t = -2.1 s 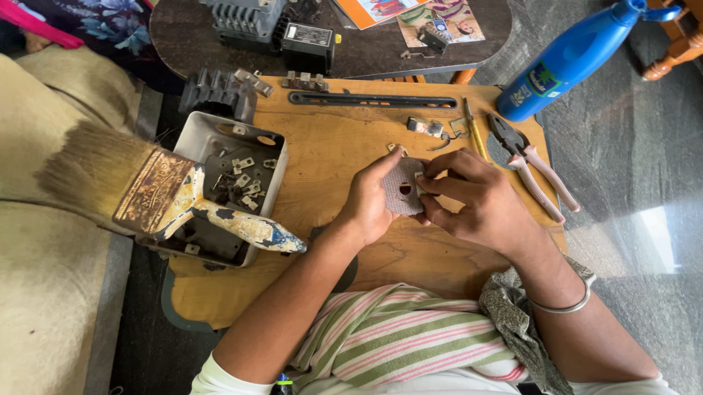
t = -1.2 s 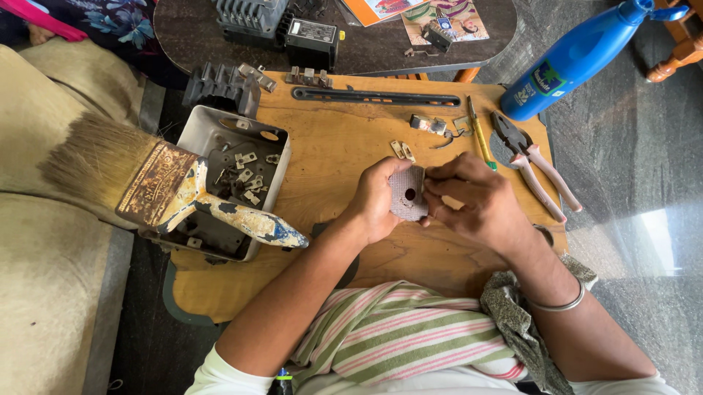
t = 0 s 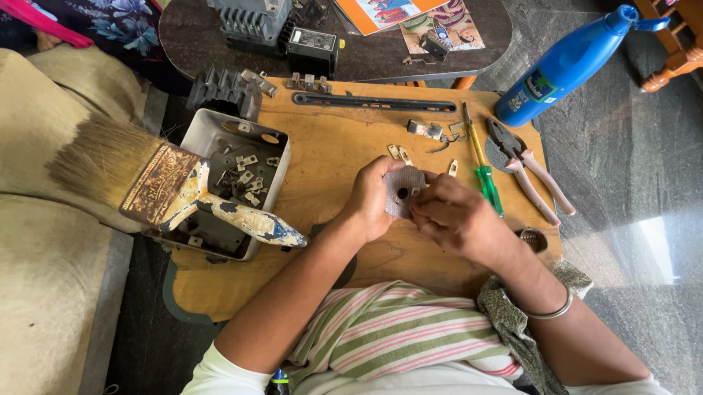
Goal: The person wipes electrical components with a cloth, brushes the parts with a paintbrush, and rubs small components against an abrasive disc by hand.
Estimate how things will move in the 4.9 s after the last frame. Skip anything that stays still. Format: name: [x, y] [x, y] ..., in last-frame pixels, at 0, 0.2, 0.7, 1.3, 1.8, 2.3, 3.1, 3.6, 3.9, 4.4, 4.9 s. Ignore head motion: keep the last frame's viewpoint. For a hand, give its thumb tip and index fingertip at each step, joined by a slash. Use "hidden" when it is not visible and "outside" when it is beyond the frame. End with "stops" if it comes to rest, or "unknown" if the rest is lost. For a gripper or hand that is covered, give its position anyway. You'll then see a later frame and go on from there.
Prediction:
small brass contact strip: [414, 197] [422, 189] [416, 197] [412, 193] [413, 190] [412, 191] [418, 183] [414, 191] [411, 197] [407, 205] [413, 205]
right hand: [416, 214]/[420, 210] [424, 203]/[424, 192] [425, 204]/[437, 181] [417, 205]/[443, 191] [416, 202]/[439, 190] [413, 198]/[436, 198] [424, 201]/[436, 192] [423, 199]/[437, 196] [418, 209]/[441, 209] [418, 215]/[433, 217] [417, 217]/[423, 216]

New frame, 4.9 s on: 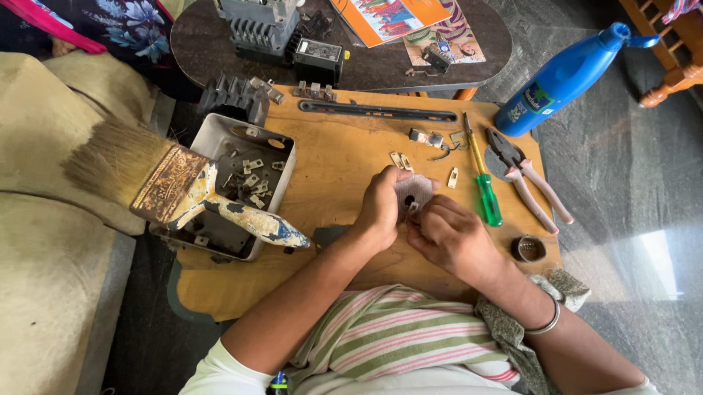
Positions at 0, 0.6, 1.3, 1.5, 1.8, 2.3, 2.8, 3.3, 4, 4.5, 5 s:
small brass contact strip: [413, 208] [428, 184] [426, 188] [429, 186] [432, 183] [422, 193] [421, 193] [425, 189] [418, 194] stops
left hand: [401, 172]/[427, 183] [398, 168]/[421, 179] [396, 168]/[425, 178] [396, 166]/[425, 175] [397, 168]/[420, 177] stops
right hand: [418, 221]/[423, 219] [423, 203]/[437, 204] [422, 211]/[442, 216] [416, 223]/[432, 224] [424, 200]/[438, 199] [424, 202]/[456, 213] [433, 205]/[451, 184] [428, 198]/[454, 189] [426, 199]/[450, 186] stops

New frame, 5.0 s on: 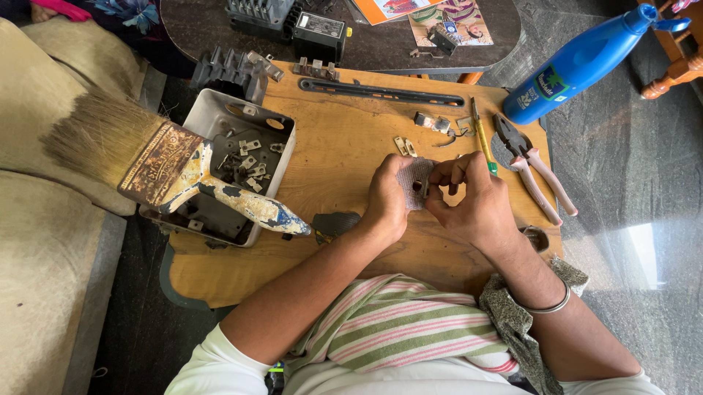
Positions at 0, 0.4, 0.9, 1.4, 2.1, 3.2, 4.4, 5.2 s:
round abrasive disc: [416, 184] [415, 184] [415, 182] [413, 183] [413, 182] [414, 184] [402, 177] [383, 157]
left hand: [403, 158]/[426, 163] [403, 158]/[429, 164] [399, 159]/[428, 164] [398, 161]/[424, 165] [396, 159]/[420, 163] [401, 160]/[420, 166] [379, 157]/[406, 153] [356, 143]/[388, 129]
right hand: [432, 190]/[460, 177] [429, 191]/[458, 179] [415, 206]/[441, 201] [417, 209]/[437, 196] [413, 210]/[442, 201] [416, 211]/[438, 203] [430, 207]/[442, 195] [483, 149]/[511, 143]

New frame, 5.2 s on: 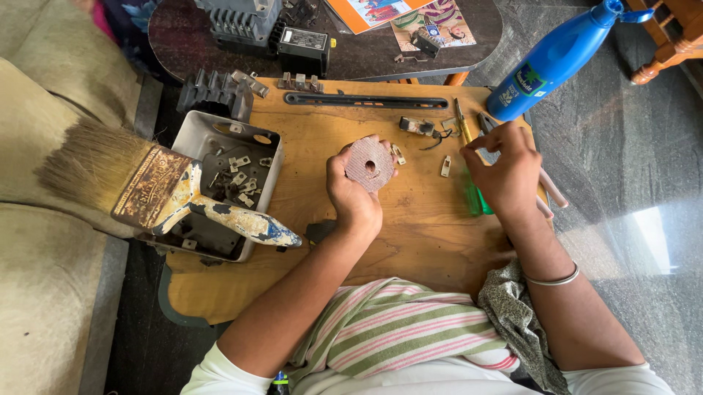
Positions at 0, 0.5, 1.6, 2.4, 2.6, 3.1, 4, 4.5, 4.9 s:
round abrasive disc: [370, 165] [360, 161] [376, 167] [389, 179] [390, 179] [394, 181] [399, 174] [405, 171] [410, 174]
small brass contact strip: [399, 155] [399, 155] [463, 149] [392, 169] [390, 170] [395, 170] hidden hidden hidden
left hand: [343, 153]/[373, 137] [332, 152]/[360, 133] [350, 152]/[379, 140] [371, 159]/[406, 144] [358, 150]/[408, 142] [361, 154]/[414, 147] [351, 150]/[416, 138] [348, 151]/[420, 135] [350, 153]/[426, 133]
right hand: [467, 150]/[493, 142] [431, 171]/[438, 162] [489, 158]/[476, 141] [400, 186]/[397, 167] [398, 189]/[393, 167] [401, 188]/[400, 173] [402, 196]/[398, 189] [403, 198]/[397, 193] [414, 191]/[412, 190]

